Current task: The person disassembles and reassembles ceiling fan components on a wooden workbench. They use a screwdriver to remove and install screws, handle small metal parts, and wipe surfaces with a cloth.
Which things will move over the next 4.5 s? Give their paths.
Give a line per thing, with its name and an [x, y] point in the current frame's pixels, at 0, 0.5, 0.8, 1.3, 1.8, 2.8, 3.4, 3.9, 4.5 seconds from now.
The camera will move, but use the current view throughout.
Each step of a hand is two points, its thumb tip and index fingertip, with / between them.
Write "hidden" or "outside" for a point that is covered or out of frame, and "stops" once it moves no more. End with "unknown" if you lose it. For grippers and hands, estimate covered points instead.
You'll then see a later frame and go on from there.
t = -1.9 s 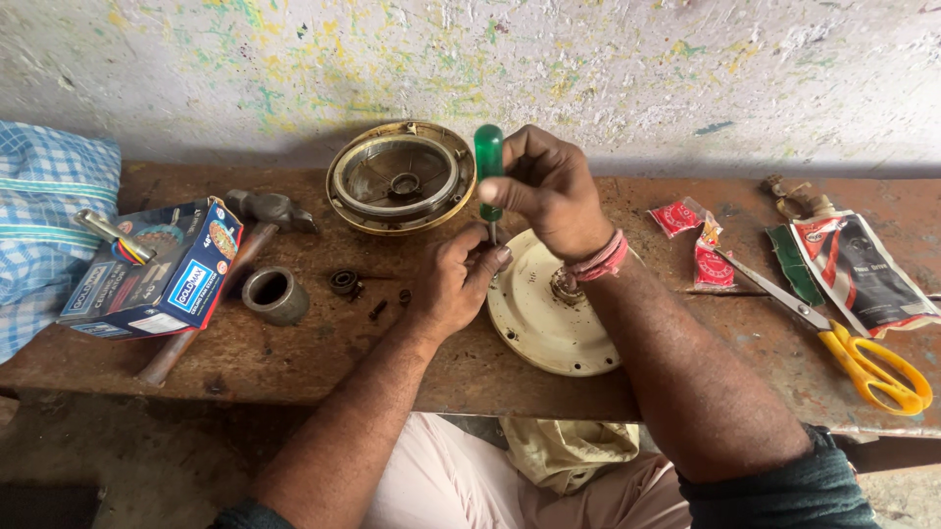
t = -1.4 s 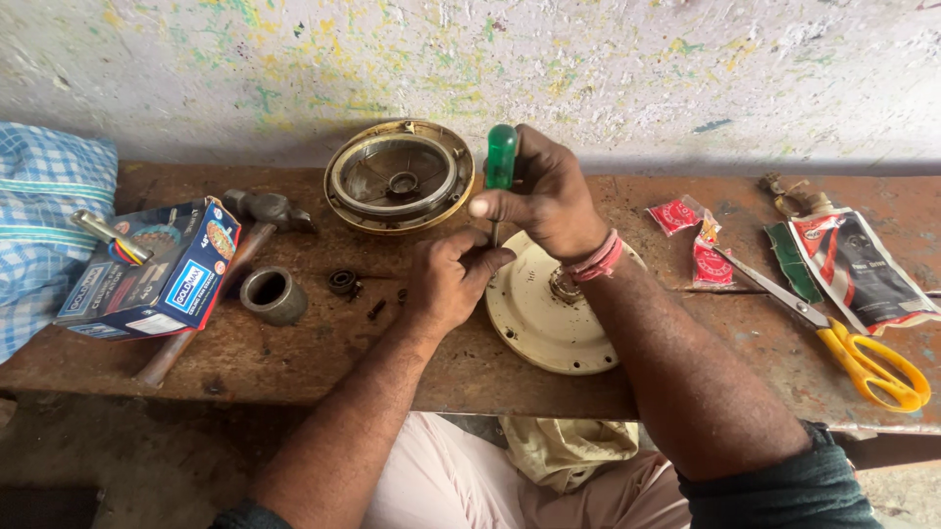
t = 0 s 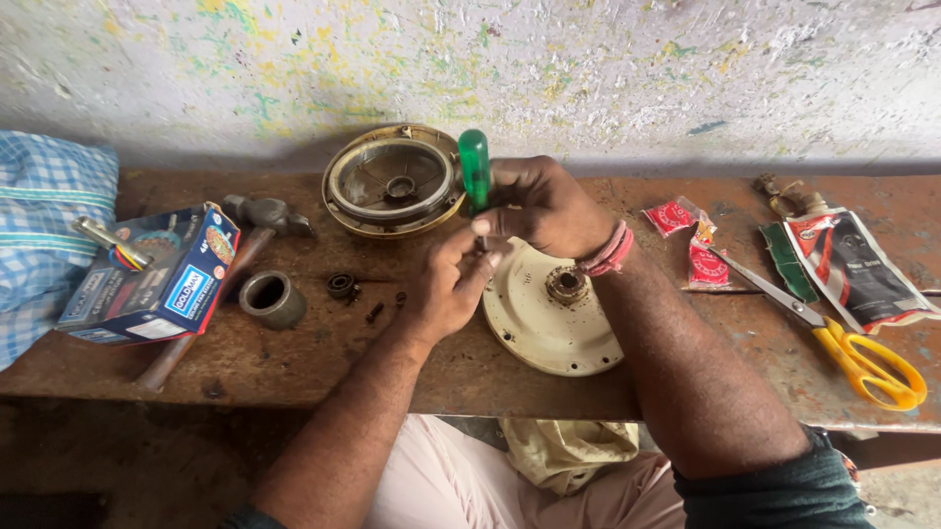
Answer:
green-handled screwdriver: [479, 198] [471, 197] [477, 191] [495, 185] [496, 187] [581, 201] hidden hidden hidden
left hand: [496, 256]/[499, 235] [502, 255]/[491, 240] [497, 253]/[490, 249] [496, 259]/[501, 247] [509, 282]/[493, 249] [506, 282]/[482, 268] [503, 289]/[490, 263] [501, 281]/[484, 267] [502, 266]/[477, 272]
right hand: [474, 226]/[460, 206] [469, 221]/[480, 207] [472, 216]/[476, 198] [484, 213]/[470, 162] [479, 221]/[467, 178] [590, 216]/[604, 201] [513, 242]/[523, 236] stops

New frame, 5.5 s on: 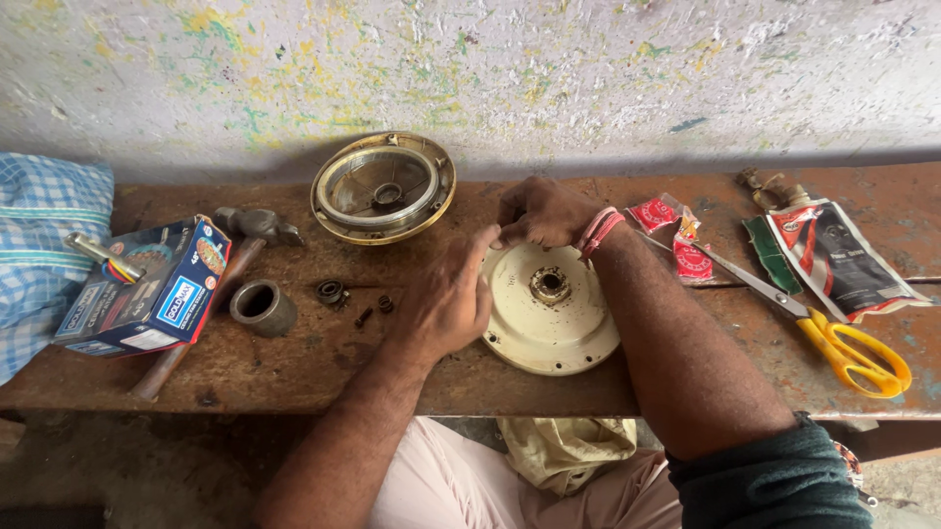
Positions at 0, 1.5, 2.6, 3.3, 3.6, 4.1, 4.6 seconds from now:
yellow-handled scissors: [815, 323] [815, 323] [815, 323] [800, 411] [702, 411] [677, 406] [669, 373]
small metal screw: hidden [426, 250] [369, 284] stops
left hand: [485, 277]/[489, 227] [455, 249]/[448, 247] [500, 263]/[487, 217] [545, 321]/[514, 234] [548, 311]/[523, 252] [479, 241]/[476, 202] [557, 330]/[524, 220]
right hand: [501, 246]/[511, 240] [495, 243]/[505, 236] [665, 183]/[683, 173] [774, 250]/[773, 229] [609, 279]/[613, 275] [593, 285]/[602, 278] [580, 272]/[577, 264]

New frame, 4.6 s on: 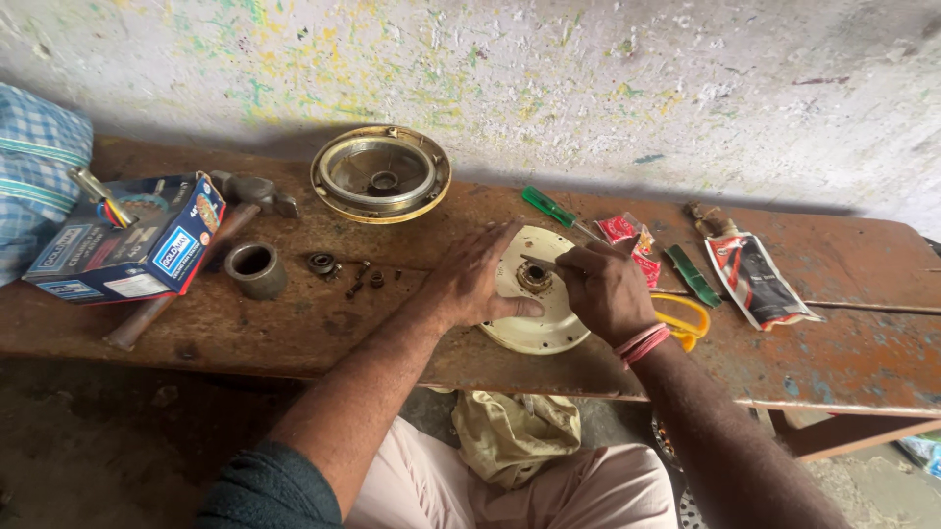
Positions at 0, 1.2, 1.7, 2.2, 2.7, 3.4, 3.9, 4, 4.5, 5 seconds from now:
yellow-handled scissors: [662, 317] [647, 319] [645, 315] [650, 328] [639, 312] [662, 337] [652, 359] [650, 351] [648, 366] [643, 379]
left hand: [538, 315]/[515, 218] [537, 315]/[510, 220] [539, 315]/[513, 221] [538, 314]/[512, 217] [539, 313]/[512, 219] [520, 272]/[510, 220] [505, 267]/[508, 228] stops
right hand: [562, 266]/[559, 260] [553, 280]/[549, 277] [551, 276]/[549, 276] [552, 278]/[548, 275] [555, 274]/[554, 275] [569, 271]/[574, 271] [563, 277]/[571, 286] stops

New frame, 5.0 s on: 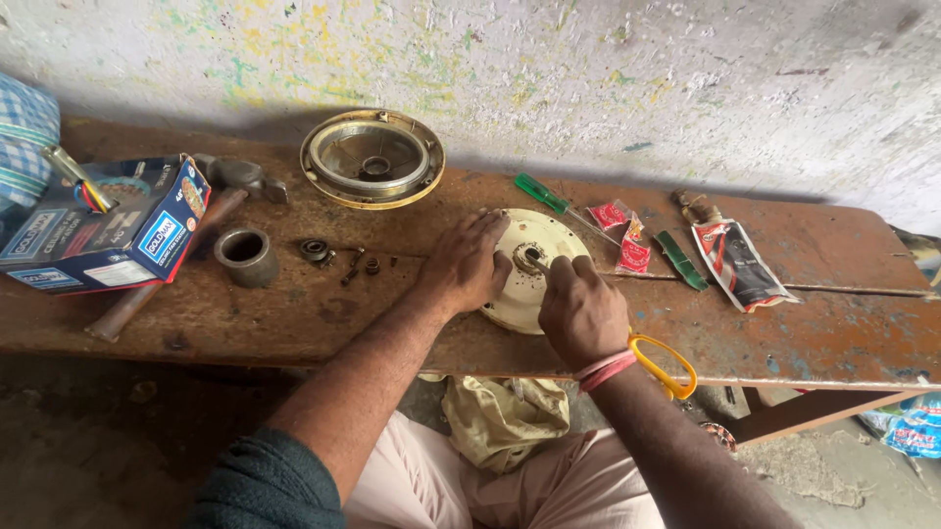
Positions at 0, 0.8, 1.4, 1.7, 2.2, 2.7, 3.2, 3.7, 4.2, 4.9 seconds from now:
yellow-handled scissors: [645, 356] [649, 346] [655, 334] [641, 328] [639, 319] [656, 309] [650, 284] [632, 263] [642, 278] [643, 297]
right hand: [556, 269]/[560, 276] [558, 264]/[563, 272] [568, 253]/[574, 260] [549, 251]/[556, 261] [548, 248]/[551, 256] [558, 250]/[564, 253] [544, 252]/[553, 254] [548, 249]/[551, 246] [543, 251]/[549, 252] [543, 255]/[552, 259]

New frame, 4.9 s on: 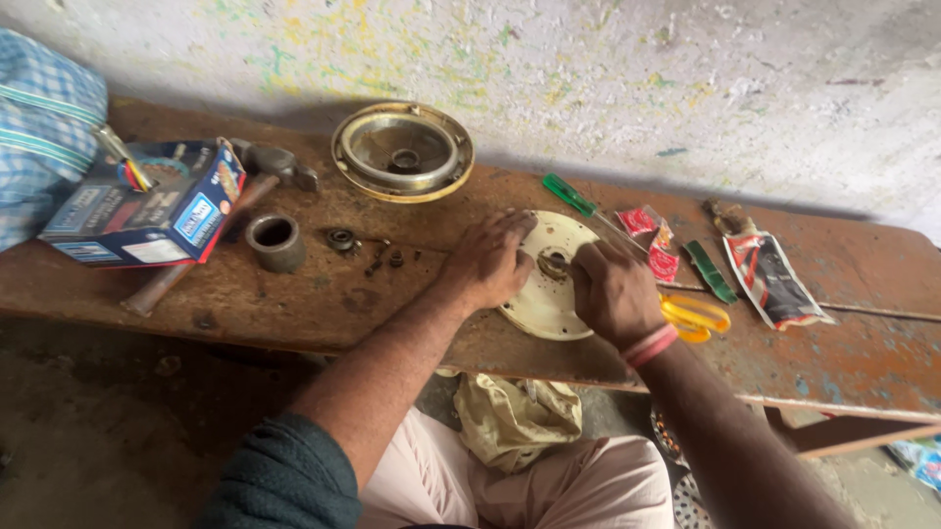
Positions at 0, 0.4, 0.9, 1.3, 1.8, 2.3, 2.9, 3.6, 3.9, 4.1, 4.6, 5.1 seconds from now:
cream round fan cover plate: [551, 275] [547, 275] [551, 279] [565, 252] [580, 210] [549, 243] [531, 259] [528, 262] [526, 260] [528, 262] [533, 264] [524, 252]
yellow-handled scissors: [673, 309] [675, 311] [687, 342] [704, 348] [703, 345] [710, 343] [667, 299] [660, 296] [656, 298] [656, 298] [666, 300] [658, 257]
left hand: [523, 254]/[527, 216] [515, 240]/[520, 209] [555, 226]/[531, 192] [576, 175]/[553, 183] [569, 200]/[549, 191] [489, 211]/[482, 217] [486, 227]/[477, 223] [496, 234]/[479, 229] [495, 232]/[477, 229] [497, 232]/[478, 231] [497, 224]/[480, 235] [474, 222]/[469, 229]
right hand: [571, 260]/[579, 264] [581, 293]/[584, 291] [593, 317]/[603, 314] [609, 320]/[619, 316] [609, 320]/[620, 318] [620, 313]/[625, 300] [572, 248]/[577, 247] [562, 251]/[565, 250] [562, 252]/[562, 250] [564, 252]/[562, 250] [571, 245]/[579, 248] [573, 245]/[568, 235]

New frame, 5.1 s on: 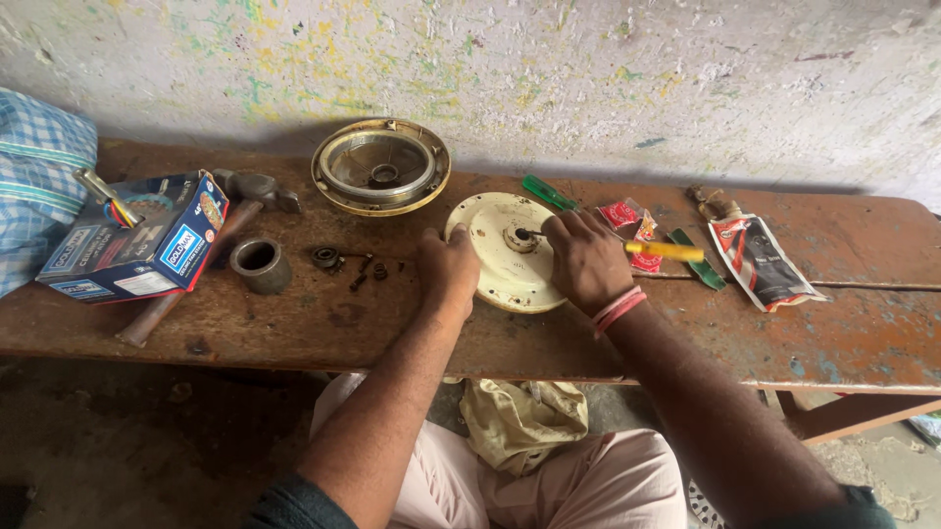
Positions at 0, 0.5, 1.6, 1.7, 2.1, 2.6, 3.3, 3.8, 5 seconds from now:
cream round fan cover plate: [512, 253] [514, 257] [518, 260] [515, 255] [516, 260] [518, 260] [518, 258] [525, 223] [560, 262]
yellow-handled scissors: [641, 248] [645, 271] [659, 290] [652, 277] [658, 285] [646, 299] [660, 307] [725, 378] [760, 370]
left hand: [460, 226]/[457, 234] [462, 225]/[455, 233] [464, 224]/[458, 232] [465, 227]/[461, 235] [464, 225]/[460, 231] [466, 226]/[462, 235] [464, 226]/[463, 235] [481, 205]/[490, 199] [530, 279]/[533, 263]
right hand: [558, 243]/[552, 232] [551, 242]/[553, 242] [553, 246]/[558, 246] [557, 251]/[558, 249] [564, 248]/[565, 245] [556, 253]/[555, 259] [560, 271]/[564, 273] [620, 305]/[623, 296] [624, 255]/[619, 231]

